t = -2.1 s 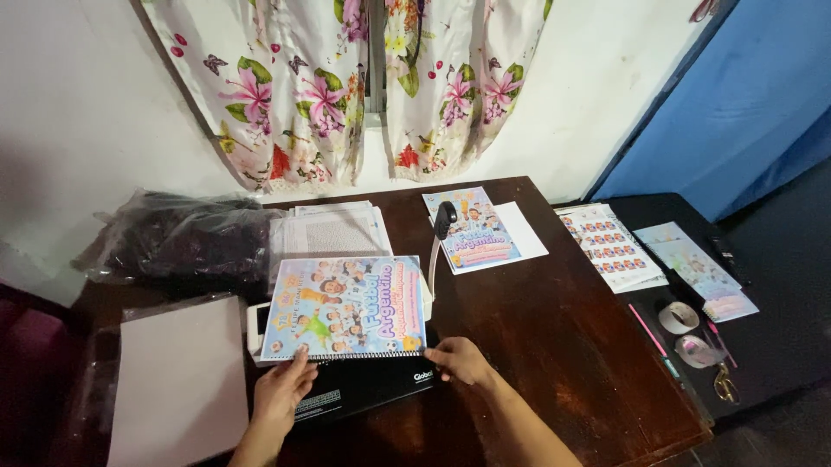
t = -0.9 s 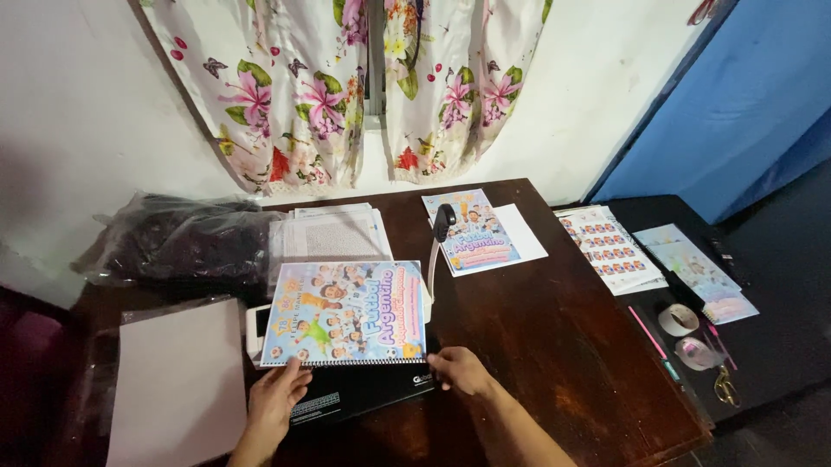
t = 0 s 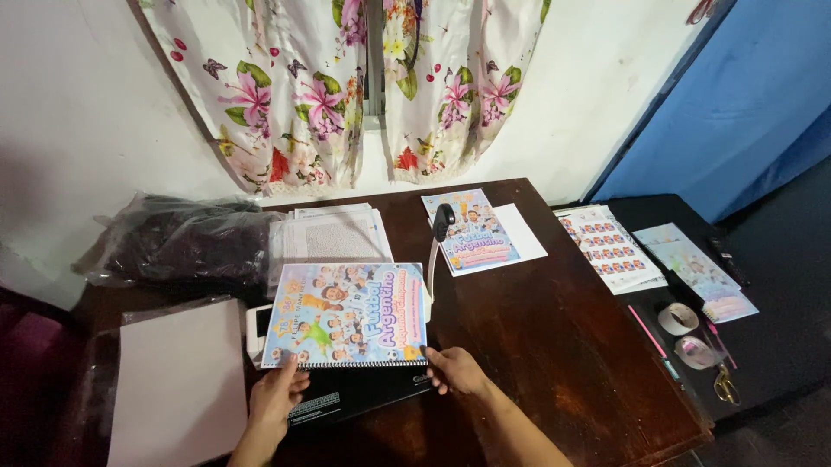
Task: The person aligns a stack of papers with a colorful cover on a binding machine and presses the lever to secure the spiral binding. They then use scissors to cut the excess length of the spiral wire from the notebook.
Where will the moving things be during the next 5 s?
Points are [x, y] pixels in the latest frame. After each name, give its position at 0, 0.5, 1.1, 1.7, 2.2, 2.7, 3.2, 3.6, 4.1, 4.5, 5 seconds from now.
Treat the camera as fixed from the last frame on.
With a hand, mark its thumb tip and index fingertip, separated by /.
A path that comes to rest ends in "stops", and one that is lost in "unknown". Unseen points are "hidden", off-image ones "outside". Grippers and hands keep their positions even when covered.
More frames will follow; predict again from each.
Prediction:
left hand: [296, 359]/[300, 368] [310, 361]/[312, 361] [312, 360]/[315, 367] [294, 363]/[300, 367] [283, 359]/[287, 364] [284, 361]/[287, 365] [280, 363]/[284, 365] [282, 360]/[284, 365] [282, 370]/[284, 372] [280, 365]/[281, 376] [277, 364]/[279, 375]
right hand: [426, 351]/[431, 374] [419, 355]/[424, 373] [415, 350]/[413, 349] [408, 362]/[415, 347] [408, 363]/[413, 351] [408, 357]/[410, 356] [410, 363]/[412, 356] [410, 367]/[414, 359] [410, 368]/[412, 360] stops

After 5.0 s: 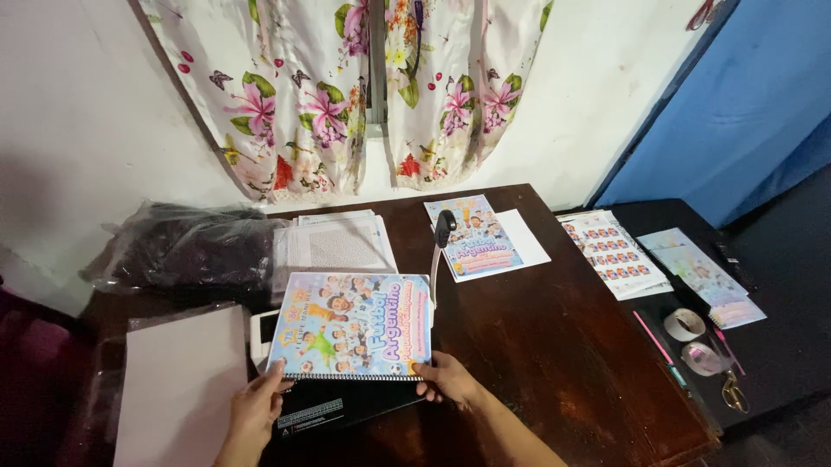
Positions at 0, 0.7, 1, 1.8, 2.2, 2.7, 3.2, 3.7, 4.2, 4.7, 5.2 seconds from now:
spiral-bound notebook with colorful cover: [353, 326] [356, 324] [357, 324] [358, 323] [355, 324] [361, 327] [360, 330] [360, 330] [358, 334] [373, 374] [459, 436]
left hand: [281, 368]/[283, 378] [295, 374]/[301, 362] [287, 362]/[294, 361] [287, 365]/[292, 368] [285, 372]/[288, 372] [277, 372]/[286, 370] [286, 372]/[289, 372] [290, 371]/[294, 377] [293, 366]/[294, 359] [360, 354]/[344, 344] [444, 408]/[423, 387]
right hand: [413, 367]/[412, 368] [415, 376]/[414, 369] [415, 372]/[415, 368] [419, 364]/[420, 360] [413, 368]/[414, 366] [422, 381]/[422, 371] [422, 379]/[421, 374] [417, 376]/[417, 378] [415, 386]/[413, 394] [451, 390]/[458, 365] [475, 406]/[482, 379]

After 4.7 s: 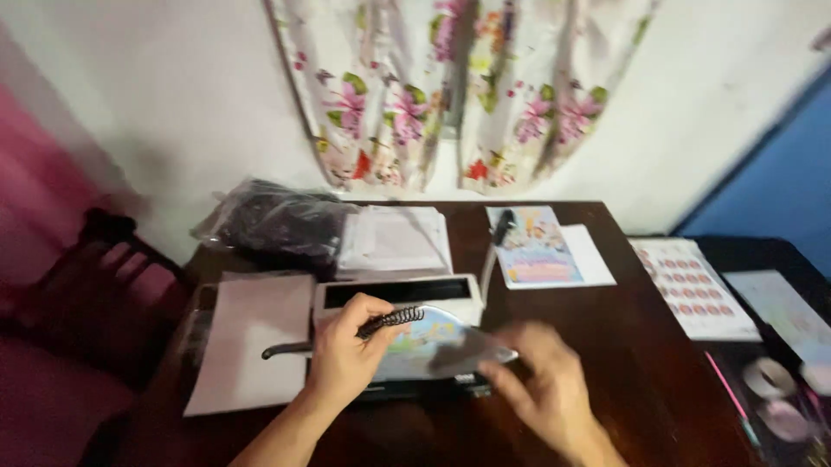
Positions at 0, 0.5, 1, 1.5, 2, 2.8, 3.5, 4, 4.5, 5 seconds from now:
spiral-bound notebook with colorful cover: [409, 345] [476, 409] [464, 428] [462, 432] [489, 408] [478, 413] [475, 406] [459, 382] [458, 381] [472, 380]
left hand: [400, 325]/[387, 314] [467, 386]/[451, 362] [474, 395]/[463, 372] [462, 401]/[474, 369] [479, 380]/[475, 354] [486, 389]/[486, 367] [487, 385]/[493, 363] [479, 360]/[492, 350] [483, 359]/[490, 348] [464, 352]/[471, 338]
right hand: [477, 374]/[487, 352] [494, 382]/[504, 359] [483, 391]/[486, 383] [483, 395]/[494, 390] [507, 370]/[522, 361] [510, 385]/[508, 372] [511, 378]/[517, 355] [505, 388]/[515, 362] [509, 381]/[513, 367] [521, 388]/[552, 331]

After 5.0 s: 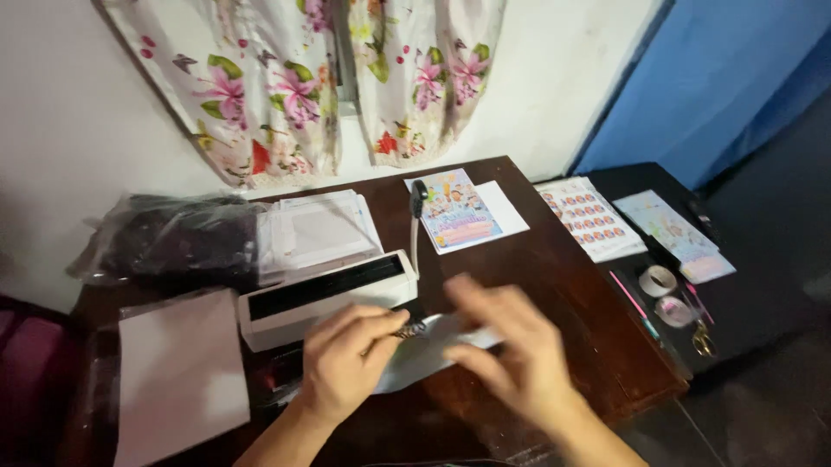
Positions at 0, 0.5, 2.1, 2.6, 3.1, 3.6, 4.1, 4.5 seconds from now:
spiral-bound notebook with colorful cover: [409, 357] [418, 279] hidden [320, 313] [343, 294] [335, 295] stops
gold-handled scissors: [700, 333] [700, 333] [694, 349] [619, 365] [512, 387] [350, 422] [349, 420] [324, 409]
left hand: [397, 332]/[399, 316] [320, 240]/[306, 215] unknown
right hand: [456, 351]/[474, 290] [460, 333]/[458, 316] [701, 361]/[708, 365] unknown

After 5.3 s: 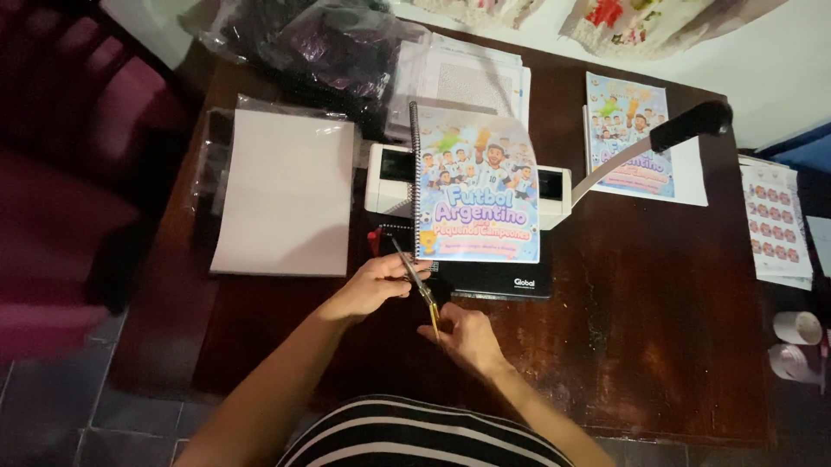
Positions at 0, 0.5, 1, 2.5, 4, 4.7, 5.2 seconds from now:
spiral-bound notebook with colorful cover: [476, 184] [482, 186] [482, 186] [482, 186] [499, 357] [491, 359] [496, 365]
gold-handled scissors: [425, 292] [558, 372] outside [820, 397] stops
left hand: [408, 287]/[425, 260] [382, 278]/[387, 260] [542, 195]/[542, 183] [397, 231]/[394, 225] [569, 333]/[596, 327] [563, 343]/[585, 338] [568, 347]/[585, 340]
right hand: [423, 332]/[444, 324] [566, 395]/[564, 385] [824, 428]/outside [563, 277]/[566, 270] [589, 347]/[590, 334] [569, 342]/[571, 333] [579, 355]/[574, 338]

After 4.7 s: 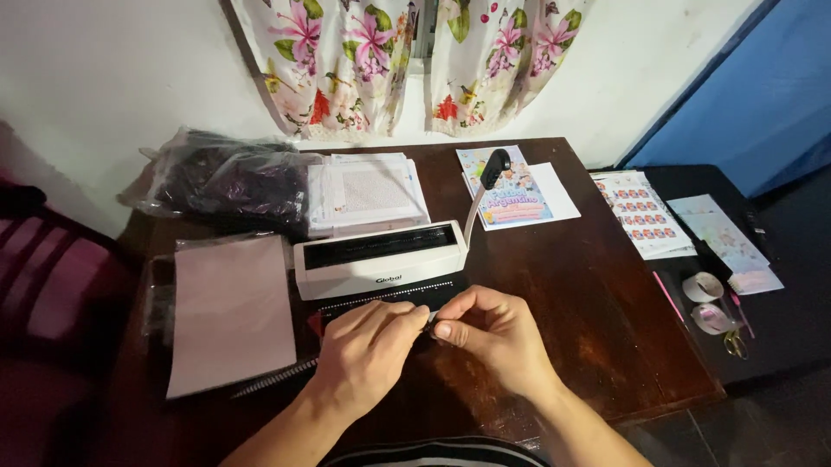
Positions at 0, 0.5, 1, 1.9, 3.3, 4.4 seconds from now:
spiral-bound notebook with colorful cover: [374, 350] [377, 353] [377, 358] [377, 364] [379, 367] [607, 330]
left hand: [416, 321]/[419, 309] [420, 323]/[421, 311] [419, 335]/[425, 321] [426, 339]/[425, 329] [425, 339]/[425, 324] [631, 429]/[643, 418]
right hand: [441, 328]/[442, 322] [448, 334]/[443, 324] [444, 344]/[443, 338] [449, 349]/[449, 340] [439, 350]/[449, 341] [706, 381]/[602, 347]

